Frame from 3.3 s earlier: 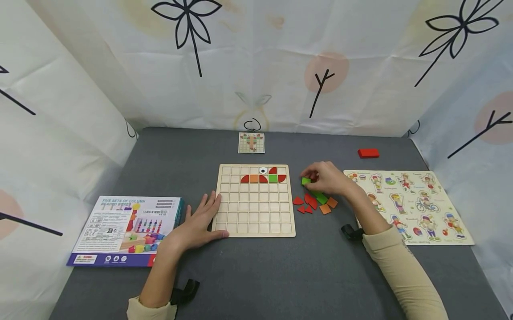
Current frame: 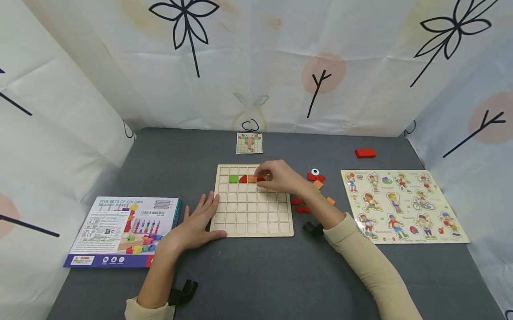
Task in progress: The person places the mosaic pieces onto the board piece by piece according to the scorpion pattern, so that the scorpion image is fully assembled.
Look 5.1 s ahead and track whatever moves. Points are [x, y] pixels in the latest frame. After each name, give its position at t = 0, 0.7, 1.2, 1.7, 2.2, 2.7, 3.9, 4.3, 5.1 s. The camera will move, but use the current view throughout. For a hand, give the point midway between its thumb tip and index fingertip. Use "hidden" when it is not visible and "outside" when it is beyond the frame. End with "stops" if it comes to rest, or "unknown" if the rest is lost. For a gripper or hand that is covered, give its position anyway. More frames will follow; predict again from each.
red quarter-circle tile: [311, 177] [311, 177] [310, 174] [301, 172] [277, 167] [250, 167] [232, 171] stops
right hand: [255, 182] [302, 177] [308, 177] [299, 175] [274, 170] [246, 170] [230, 170] [241, 170] [309, 176]

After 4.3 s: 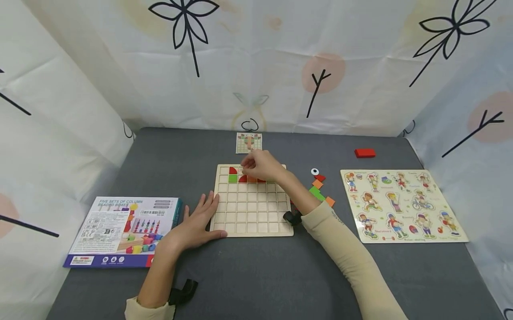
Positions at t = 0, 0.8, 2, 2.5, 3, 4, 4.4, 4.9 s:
red quarter-circle tile: [320, 178] hidden [316, 175] [291, 177] [260, 174] [224, 180] stops
right hand: [241, 170] [308, 176] [314, 178] [291, 177] [259, 173] [221, 176] stops

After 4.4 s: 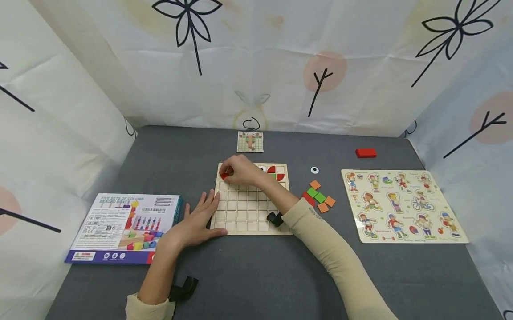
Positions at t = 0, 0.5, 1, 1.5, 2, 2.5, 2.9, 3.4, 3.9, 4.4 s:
green square tile: [312, 192] [312, 192] [312, 192] [312, 192] [312, 192] [312, 192] [312, 192] [312, 192] [313, 190] [301, 186]
right hand: [221, 178] [223, 178] [223, 179] [224, 178] [245, 177] [283, 182] [307, 191] [311, 193] [312, 192] [300, 187]

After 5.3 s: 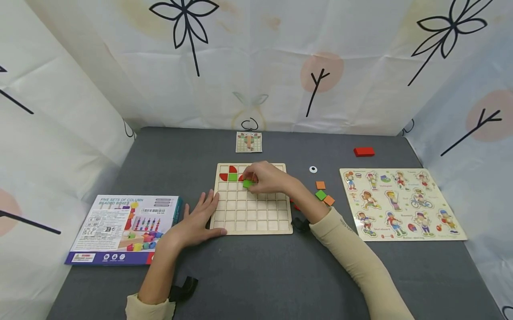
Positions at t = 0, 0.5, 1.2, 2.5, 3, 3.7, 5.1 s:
green square tile: [321, 195] [321, 195] [321, 195] [321, 194] [316, 192] [276, 189] [261, 186]
right hand: [244, 185] [241, 187] [247, 188] [318, 197] [315, 194] [274, 190] [271, 183]

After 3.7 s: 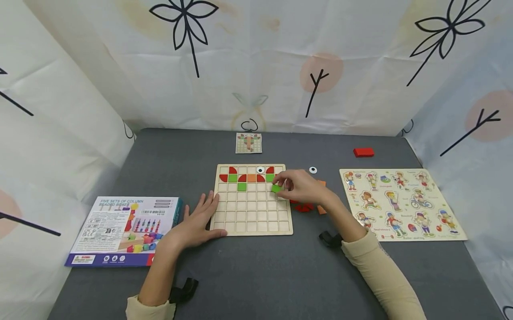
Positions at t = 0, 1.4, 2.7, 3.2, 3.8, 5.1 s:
green square tile: [276, 189] [261, 187] stops
round white eye piece: [313, 170] [313, 170] [312, 171] [313, 171] [296, 171] [242, 169]
right hand: [274, 191] [271, 184] [310, 172] [311, 173] [295, 173] [239, 170]

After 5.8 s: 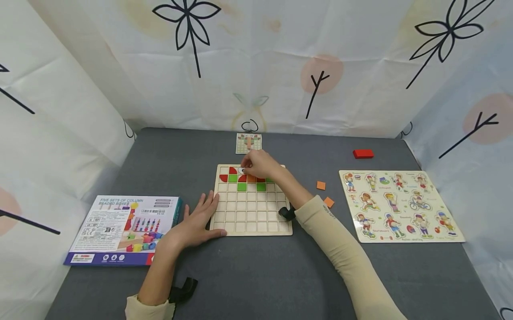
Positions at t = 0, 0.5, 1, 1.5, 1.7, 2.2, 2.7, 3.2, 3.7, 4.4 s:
red quarter-circle tile: [304, 197] [304, 197] [304, 197] [303, 196] [303, 195] [292, 191] [277, 195] [265, 196] stops
right hand: [241, 170] [257, 172] [285, 185] [301, 198] [302, 197] [292, 194] [276, 198] [264, 197] [260, 195] [277, 197]

